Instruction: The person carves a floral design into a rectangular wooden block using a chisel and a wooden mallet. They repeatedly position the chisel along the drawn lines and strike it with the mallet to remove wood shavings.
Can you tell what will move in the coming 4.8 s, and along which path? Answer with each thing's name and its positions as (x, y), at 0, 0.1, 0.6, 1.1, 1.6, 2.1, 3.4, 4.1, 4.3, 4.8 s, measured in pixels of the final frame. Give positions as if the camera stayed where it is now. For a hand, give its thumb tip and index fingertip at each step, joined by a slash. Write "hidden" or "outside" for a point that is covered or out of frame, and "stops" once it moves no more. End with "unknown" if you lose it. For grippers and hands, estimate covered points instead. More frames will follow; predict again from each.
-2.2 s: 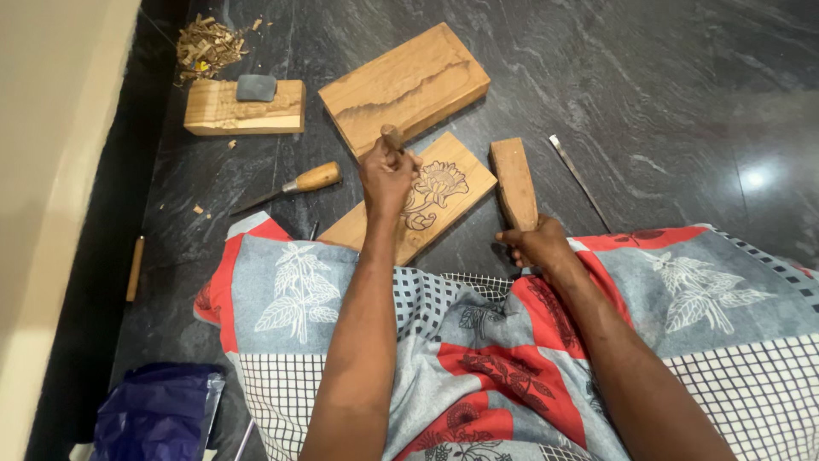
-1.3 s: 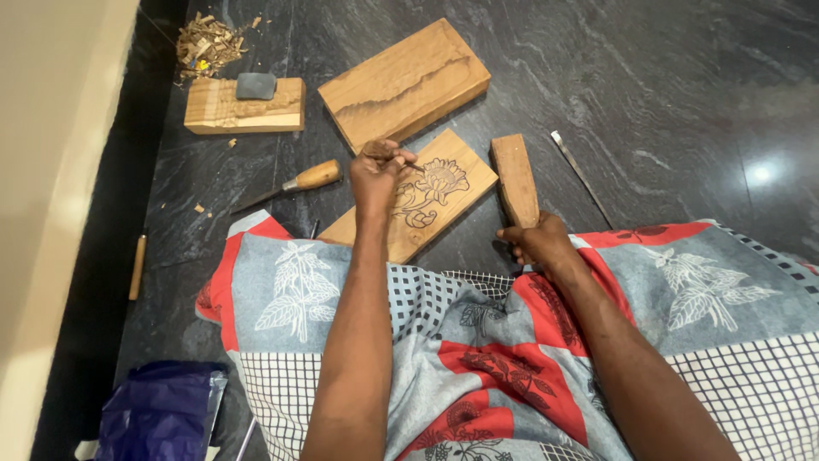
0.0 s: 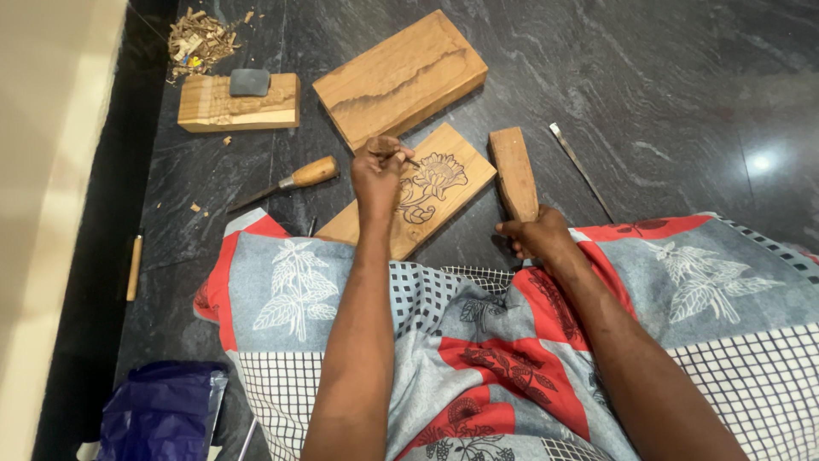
wooden mallet: (513, 177) (514, 174) (503, 47) (405, 124) (441, 80) (487, 54) (529, 188) (525, 180) (552, 105) (482, 125)
small chisel with dark brown handle: (393, 152) (394, 153) (397, 153) (397, 153) (397, 152) (398, 150) (392, 151) (406, 151) stops
left hand: (399, 156)/(399, 143) (402, 158)/(405, 146) (407, 156)/(408, 146) (408, 157)/(407, 152) (404, 153)/(404, 143) (405, 151)/(405, 141) (398, 151)/(396, 141) (413, 152)/(414, 148) (414, 153)/(415, 145) (417, 157)/(421, 150)
right hand: (501, 228)/(512, 220) (501, 225)/(510, 220) (484, 100)/(539, 63) (466, 133)/(464, 116) (503, 145)/(511, 109) (498, 109)/(542, 79) (510, 226)/(519, 233) (504, 224)/(517, 223) (513, 189)/(559, 172) (493, 189)/(529, 170)

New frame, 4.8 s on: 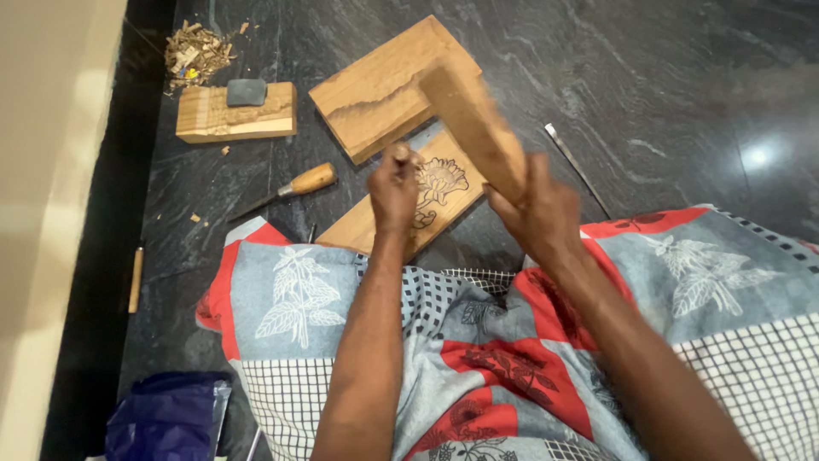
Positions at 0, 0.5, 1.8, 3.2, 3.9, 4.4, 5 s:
wooden mallet: (475, 131) (513, 146) (467, 156) (532, 112) (594, 99) (471, 150) (515, 183)
small chisel with dark brown handle: (406, 160) (395, 155) (424, 167) (426, 152) (416, 147) (427, 153) (395, 145)
left hand: (414, 163)/(417, 157) (401, 153)/(401, 150) (422, 168)/(422, 155) (423, 159)/(424, 152) (417, 154)/(419, 144) (424, 164)/(423, 151) (401, 155)/(398, 148)
right hand: (488, 192)/(522, 172) (513, 211)/(552, 192) (491, 204)/(514, 185) (518, 190)/(564, 173) (540, 181)/(599, 169) (487, 215)/(513, 197) (505, 224)/(517, 228)

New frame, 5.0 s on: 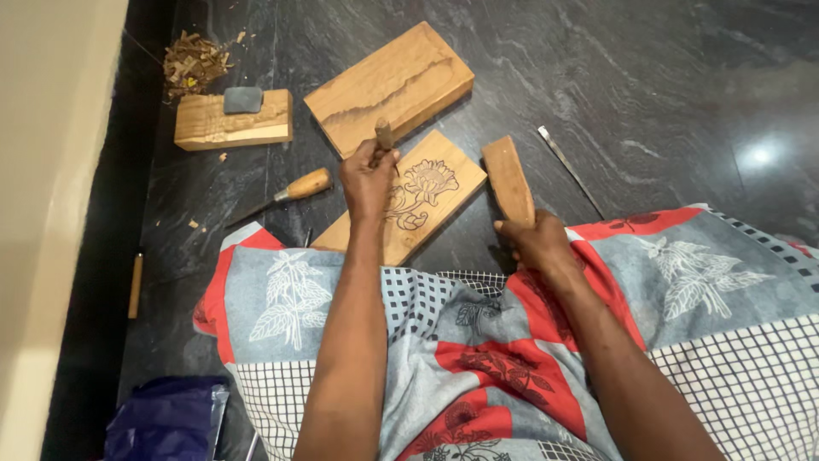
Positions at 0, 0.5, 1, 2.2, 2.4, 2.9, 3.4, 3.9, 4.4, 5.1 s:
wooden mallet: (508, 183) (505, 183) (504, 183) (515, 115) (513, 129) (552, 44) (504, 93) (510, 110) (420, 109) (514, 76)
small chisel with dark brown handle: (388, 146) (394, 137) (401, 139) (388, 140) (386, 141) (405, 141) (384, 145) (392, 142) (404, 144) (392, 139)
left hand: (394, 156)/(390, 149) (401, 153)/(404, 153) (403, 157)/(408, 157) (397, 152)/(401, 151) (396, 154)/(399, 154) (409, 157)/(408, 144) (396, 154)/(399, 154) (404, 152)/(406, 154) stops
right hand: (498, 224)/(511, 228) (496, 224)/(510, 229) (495, 225)/(509, 229) (517, 188)/(542, 159) (516, 199)/(540, 173) (512, 99)/(544, 74) (517, 168)/(538, 133) (515, 187)/(540, 154) (490, 123)/(482, 103) (515, 157)/(538, 123)

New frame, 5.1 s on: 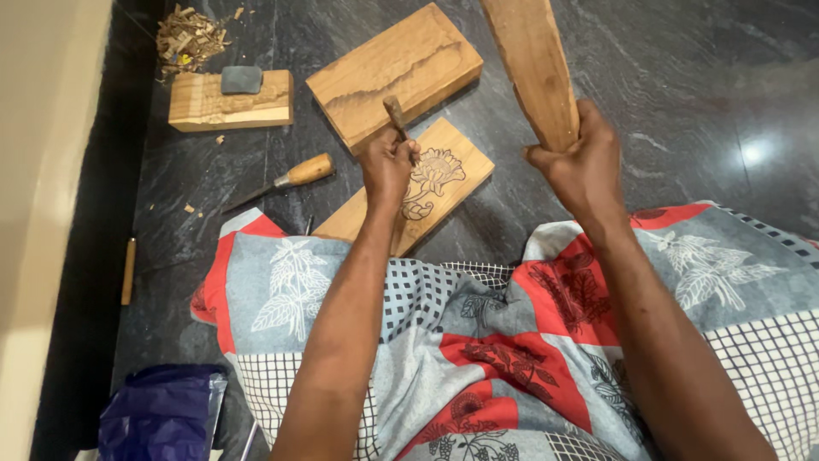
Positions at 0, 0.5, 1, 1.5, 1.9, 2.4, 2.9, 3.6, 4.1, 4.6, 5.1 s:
wooden mallet: (534, 64) (436, 93) (527, 171) (520, 176) (517, 174) (518, 174) (518, 173) (517, 175) (517, 175) (618, 46) (522, 91)
small chisel with dark brown handle: (401, 127) (411, 129) (398, 135) (396, 131) (396, 138) (400, 145) (399, 143) (400, 143) (399, 142) (413, 142) (395, 143)
left hand: (409, 141)/(414, 145) (411, 145)/(416, 144) (407, 145)/(410, 140) (407, 140)/(407, 141) (410, 135)/(408, 133) (407, 142)/(404, 142) (406, 140)/(405, 140) (408, 139)/(407, 140) (407, 139)/(406, 139) (419, 142)/(421, 129) (403, 138)/(403, 142)
right hand: (530, 148)/(555, 114) (506, 118)/(501, 94) (519, 227)/(530, 220) (512, 233)/(522, 223) (511, 231)/(522, 220) (510, 229)/(522, 218) (510, 229)/(523, 219) (509, 229)/(521, 220) (510, 229)/(523, 219) (554, 110)/(601, 76) (523, 175)/(555, 148)

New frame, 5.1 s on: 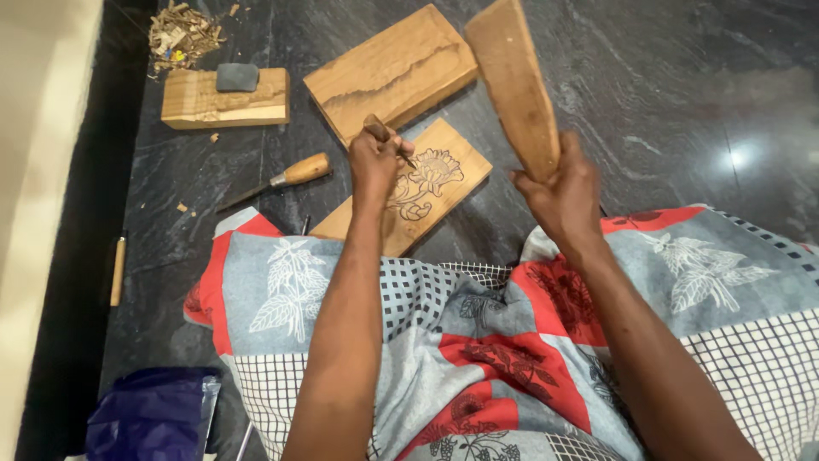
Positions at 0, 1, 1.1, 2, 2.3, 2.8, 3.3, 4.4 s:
wooden mallet: (516, 90) (534, 94) (535, 85) (536, 89) (533, 86) (548, 78) (498, 76) (547, 89)
small chisel with dark brown handle: (389, 141) (400, 131) (408, 128) (400, 127) (403, 127) (410, 126) (423, 129) (407, 130)
left hand: (396, 136)/(397, 140) (405, 130)/(406, 131) (414, 126)/(414, 124) (407, 124)/(408, 125) (410, 126)/(411, 126) (417, 127)/(417, 124) (424, 136)/(421, 128) (415, 131)/(414, 128)
right hand: (516, 173)/(547, 146) (522, 179)/(555, 157) (524, 163)/(561, 140) (524, 171)/(557, 145) (522, 170)/(558, 148) (527, 161)/(563, 134) (520, 161)/(536, 123) (534, 174)/(567, 146)

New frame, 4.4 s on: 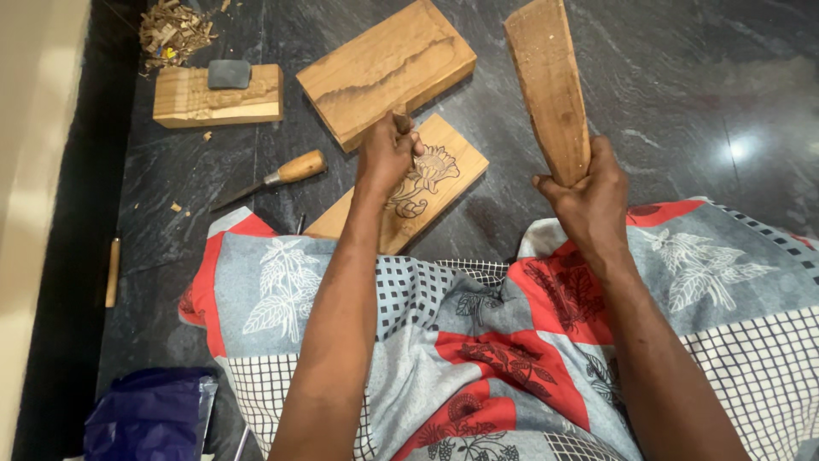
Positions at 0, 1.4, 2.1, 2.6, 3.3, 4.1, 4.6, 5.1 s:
wooden mallet: (550, 90) (548, 81) (473, 98) (532, 172) (510, 178) stops
small chisel with dark brown handle: (406, 131) (411, 130) (422, 134) (376, 128) (372, 136) (365, 133) (341, 131) (306, 115)
left hand: (414, 132)/(413, 128) (418, 136)/(418, 133) (421, 142)/(428, 125) (378, 127)/(380, 128) (378, 138)/(377, 133) (372, 141)/(378, 141) (351, 132)/(357, 131) (321, 116)/(324, 115)
right hand: (536, 177)/(571, 148) (531, 170)/(569, 145) (509, 170)/(528, 141) (518, 228)/(532, 226) (494, 227)/(506, 228) stops

